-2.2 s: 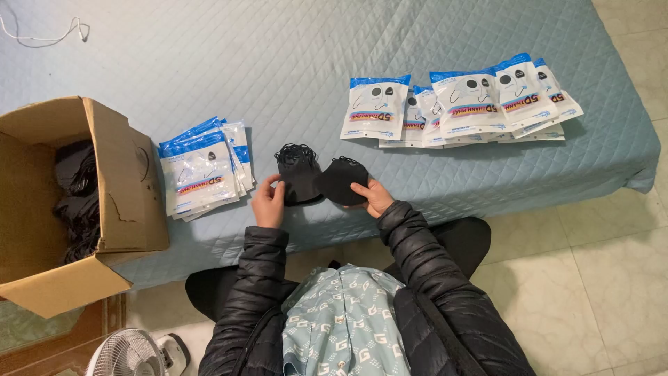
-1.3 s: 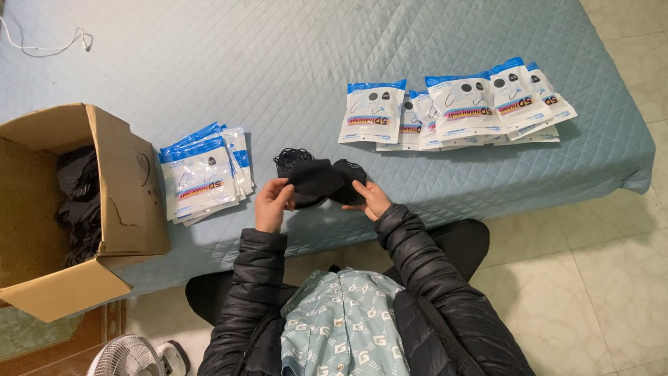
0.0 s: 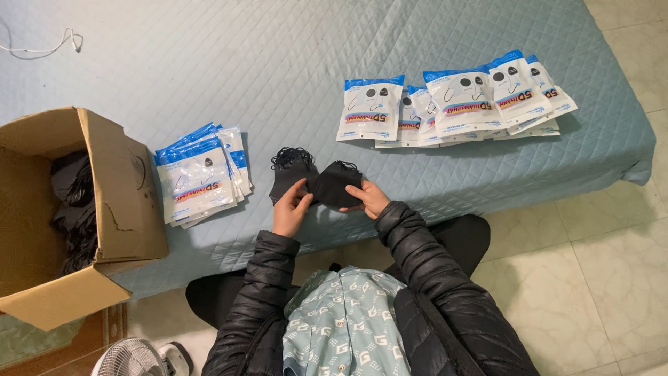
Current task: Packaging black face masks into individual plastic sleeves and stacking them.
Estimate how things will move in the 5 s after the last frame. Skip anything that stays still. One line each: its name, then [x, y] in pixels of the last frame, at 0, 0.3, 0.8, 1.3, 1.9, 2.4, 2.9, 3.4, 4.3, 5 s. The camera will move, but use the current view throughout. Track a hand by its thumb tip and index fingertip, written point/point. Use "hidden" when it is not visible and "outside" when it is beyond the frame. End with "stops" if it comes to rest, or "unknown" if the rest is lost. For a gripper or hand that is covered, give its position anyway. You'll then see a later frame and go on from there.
left hand: [309, 195]/[304, 180] [311, 197]/[307, 191] [274, 188]/[270, 177] [277, 195]/[276, 185] [300, 191]/[296, 179] [313, 196]/[309, 185] [301, 194]/[301, 189] [277, 194]/[275, 185] [309, 195]/[304, 182] [293, 189]/[290, 184]
right hand: [345, 186]/[342, 181] [344, 189]/[342, 182] [357, 175]/[350, 179] [363, 171]/[353, 174] [353, 176]/[349, 180] [346, 183]/[344, 183] [351, 179]/[347, 184] [363, 172]/[354, 173] [350, 179]/[346, 183] [351, 178]/[349, 182]

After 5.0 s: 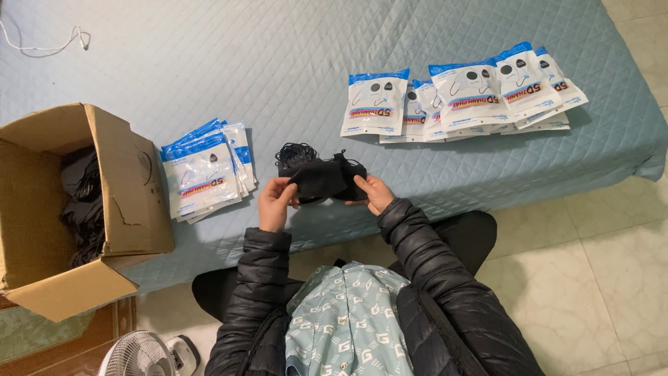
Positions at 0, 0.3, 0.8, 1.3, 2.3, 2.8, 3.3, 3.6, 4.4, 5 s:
left hand: [295, 186]/[292, 182] [270, 183]/[265, 179] [276, 191]/[266, 179] [314, 189]/[309, 179] [277, 192]/[273, 181] [318, 191]/[311, 175] [319, 194]/[316, 191] [296, 183]/[297, 181] [298, 185]/[294, 175] [303, 185]/[300, 184]

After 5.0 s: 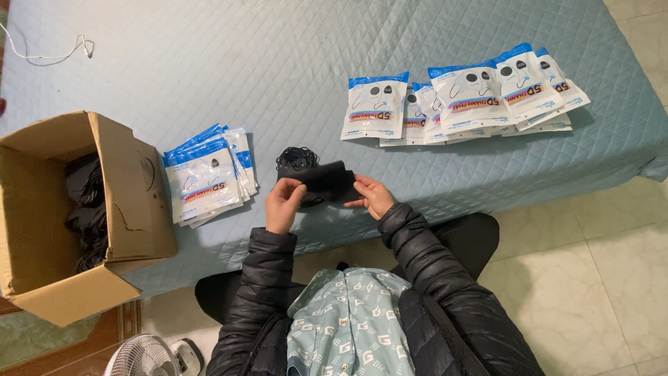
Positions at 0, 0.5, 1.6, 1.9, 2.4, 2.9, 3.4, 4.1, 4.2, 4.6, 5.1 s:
stack of black face masks: [296, 167] [296, 167] [278, 200] [265, 215] [209, 270] [190, 284] [202, 279] [280, 263] [281, 262] [294, 260] [301, 260]
bunch of black face masks: [340, 186] [349, 161] hidden hidden hidden hidden hidden hidden hidden hidden hidden
white and blue plastic sleeve: [204, 180] [204, 180] [204, 180] [204, 180] [204, 180] [211, 178] [287, 164] [308, 200] [306, 201] [317, 203] [320, 204]
left hand: [302, 187]/[300, 186] [279, 195]/[275, 187] [309, 209]/[296, 196] [282, 200]/[287, 197] [298, 253]/[274, 207] [268, 261]/[261, 249] [270, 261]/[259, 244] [306, 247]/[297, 224] [312, 238]/[290, 220] [297, 227]/[292, 214] [288, 227]/[297, 224]
right hand: [353, 183]/[348, 175] [369, 168]/[370, 156] [315, 206]/[322, 188] [310, 201]/[313, 194] [286, 240]/[286, 233] [238, 207]/[226, 190] [302, 179]/[304, 179] [308, 226]/[313, 231] [303, 230]/[310, 235] [299, 240]/[308, 241] [306, 242]/[303, 235]

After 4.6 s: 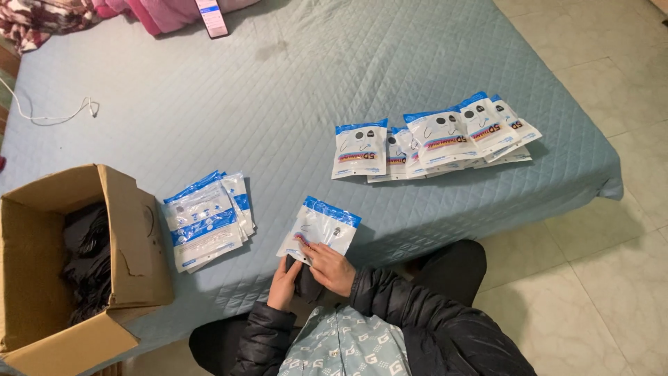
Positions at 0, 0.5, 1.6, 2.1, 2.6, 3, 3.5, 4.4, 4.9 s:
white and blue plastic sleeve: [320, 232] [323, 233] [326, 214] [385, 154] stops
bundle of black face masks: hidden hidden hidden hidden hidden hidden [130, 218] [114, 226] [274, 252]
left hand: [301, 259]/[294, 247] [292, 260]/[300, 256] [316, 268]/[323, 260] [309, 272]/[317, 262] [245, 286]/[251, 269] [108, 254]/[106, 239] [146, 239]/[120, 213] [103, 253]/[93, 216] [260, 259]/[258, 248]
right hand: [306, 267]/[314, 268] [312, 269]/[309, 262] [350, 224]/[348, 223] [379, 207]/[378, 207] [301, 235]/[300, 234] [294, 236]/[291, 235] [295, 233]/[292, 232] [284, 236]/[282, 235] [297, 250]/[288, 244]

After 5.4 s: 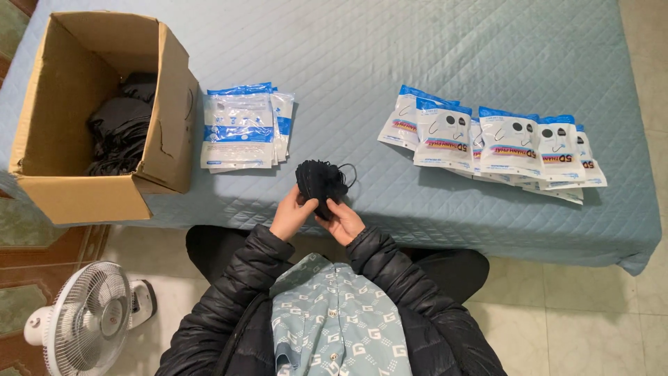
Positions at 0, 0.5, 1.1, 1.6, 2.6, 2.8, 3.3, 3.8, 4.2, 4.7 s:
bundle of black face masks: [322, 186] [325, 177] [335, 180] [358, 189] [365, 188] [365, 188] [362, 188] [370, 184] stops
black face mask: hidden hidden hidden hidden hidden hidden hidden [344, 161] [323, 179] [324, 171]
left hand: [319, 198]/[308, 183] [315, 177]/[308, 165] [321, 187]/[322, 164] [355, 207]/[366, 195] [345, 196]/[341, 178] [346, 195]/[340, 178] [344, 203]/[336, 191] [318, 173]/[319, 160] [300, 185]/[302, 172] [352, 190]/[350, 171]
right hand: [329, 201]/[324, 196] [335, 219]/[321, 231] [364, 195]/[357, 191] [379, 183]/[356, 185] [376, 187]/[363, 184] [375, 188]/[363, 184] [371, 192]/[364, 184] [382, 185]/[374, 177] [393, 182]/[378, 181] [379, 191]/[371, 181]

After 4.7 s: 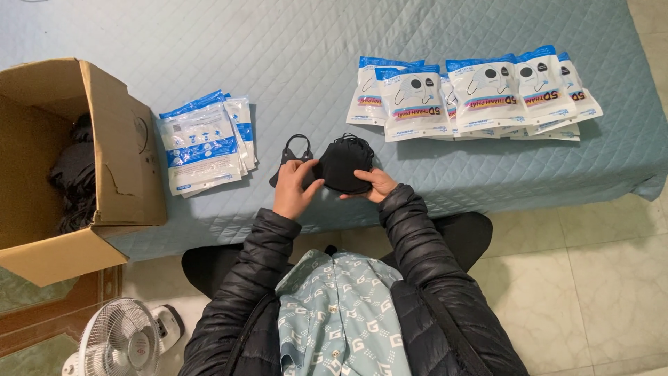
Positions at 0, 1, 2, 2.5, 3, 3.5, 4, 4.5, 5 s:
black face mask: hidden [300, 150] [299, 168] hidden hidden hidden hidden hidden hidden
black face mask: hidden hidden hidden [336, 171] [302, 165] [305, 170] stops
left hand: [323, 179]/[316, 161] [277, 161]/[275, 153] [304, 173]/[297, 164] [304, 178]/[304, 172] [274, 180]/[272, 170] [277, 183]/[272, 172] [327, 180]/[319, 163] [322, 183]/[318, 170] [274, 169]/[272, 157]
right hand: [355, 171]/[345, 163] [361, 166]/[352, 158] [351, 177]/[346, 159] [352, 174]/[346, 162] [364, 163]/[353, 154] [361, 165]/[351, 156] [354, 171]/[349, 158] [354, 170]/[348, 159] [362, 163]/[355, 153]

